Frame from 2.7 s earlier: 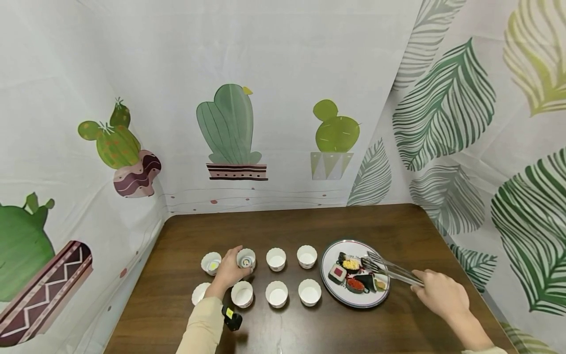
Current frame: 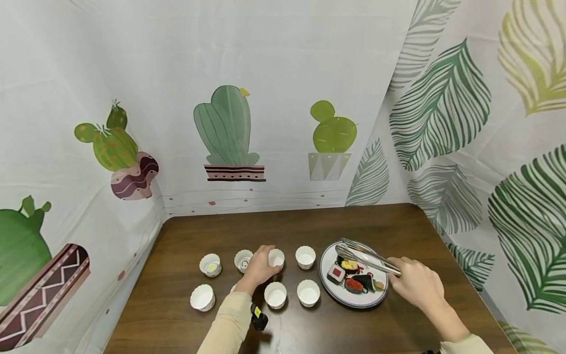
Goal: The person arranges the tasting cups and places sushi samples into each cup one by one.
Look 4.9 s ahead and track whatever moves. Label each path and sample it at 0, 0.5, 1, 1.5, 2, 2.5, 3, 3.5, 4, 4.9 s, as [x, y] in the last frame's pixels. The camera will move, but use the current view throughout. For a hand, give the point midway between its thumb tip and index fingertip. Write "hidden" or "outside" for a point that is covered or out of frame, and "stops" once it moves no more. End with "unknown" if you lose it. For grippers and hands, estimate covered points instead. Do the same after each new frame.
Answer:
metal tongs: [371, 259] [355, 256] [336, 251] [316, 253] [304, 254] [299, 256] [299, 255] [302, 254] [308, 252] [338, 247]
small round sushi roll with white rice: [343, 250] [329, 246] [309, 244] [291, 246] [280, 251] [277, 254] [276, 258] [274, 262] stops
right hand: [392, 268] [376, 264] [356, 259] [336, 258] [325, 260] [320, 260] [320, 259] [322, 260] [328, 259] [357, 253]

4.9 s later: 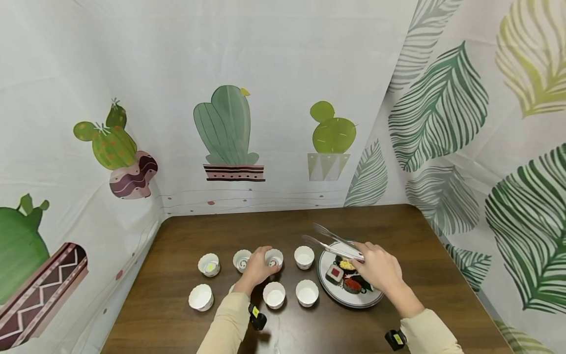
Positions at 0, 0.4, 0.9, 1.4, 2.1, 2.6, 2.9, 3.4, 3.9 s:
metal tongs: [337, 247] [349, 246] [362, 253] [377, 266] [379, 273] stops
right hand: [356, 253] [370, 253] [384, 261] [399, 274] [400, 281] stops

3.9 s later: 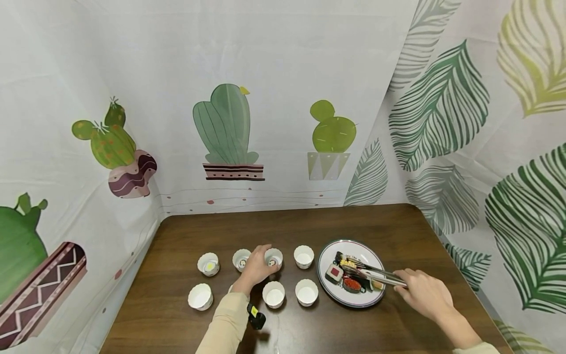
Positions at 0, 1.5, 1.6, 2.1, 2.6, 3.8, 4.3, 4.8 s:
metal tongs: [376, 273] [380, 271] [380, 271] [376, 268] [367, 264] [341, 256] [333, 256] [329, 257]
yellow-topped gunkan sushi: [348, 265] [352, 263] [352, 262] [349, 259] [341, 257] [315, 250] [308, 251] [304, 252]
left hand: [277, 256] [302, 251] [303, 252] [307, 254] stops
right hand: [399, 282] [402, 281] [402, 280] [399, 278] [391, 274] [364, 263] [356, 263] [353, 263]

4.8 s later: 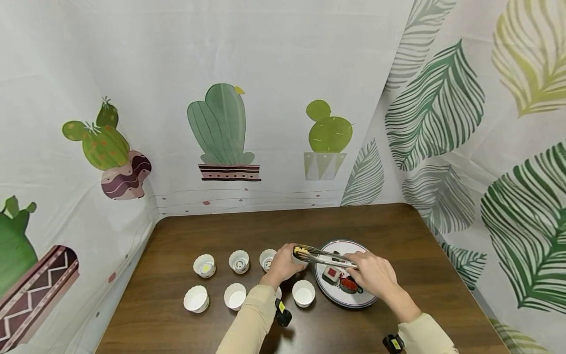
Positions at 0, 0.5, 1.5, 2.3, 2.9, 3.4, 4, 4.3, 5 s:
metal tongs: [325, 258] [326, 257] [340, 255] [353, 256] [359, 260] stops
right hand: [350, 264] [349, 264] [359, 262] [374, 264] [382, 269] stops

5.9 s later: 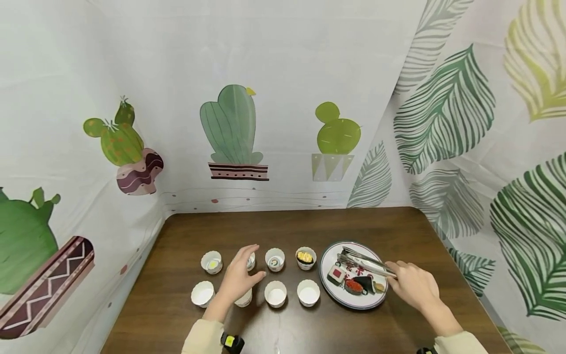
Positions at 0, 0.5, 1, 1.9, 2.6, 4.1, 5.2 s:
metal tongs: [366, 263] [364, 261] [362, 258] [348, 255] [325, 257] [264, 268] [233, 283]
small dark seaweed roll: [345, 255] [342, 252] [339, 249] [325, 247] [301, 250] [240, 263] [209, 282]
left hand: [263, 260] [226, 271] [208, 288] [204, 295] stops
right hand: [390, 272] [388, 269] [386, 267] [370, 263] [348, 264] [287, 270] [256, 281]

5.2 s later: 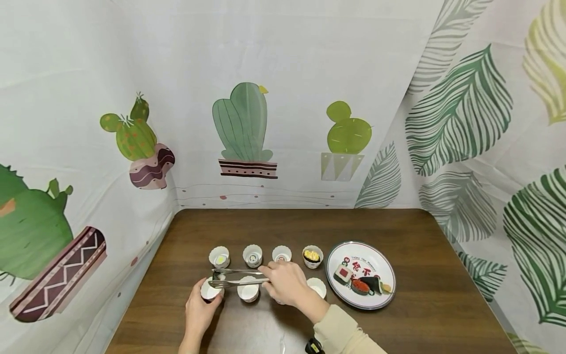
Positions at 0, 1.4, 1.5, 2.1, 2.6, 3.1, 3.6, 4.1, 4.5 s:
metal tongs: [241, 278] [233, 282] [233, 282] [236, 281] [246, 281] [268, 273] [288, 270] [314, 268] [337, 270]
small dark seaweed roll: [217, 277] [211, 294] stops
right hand: [263, 277] [256, 283] [256, 283] [259, 282] [270, 281] [290, 276] [310, 277] [335, 279] [357, 282]

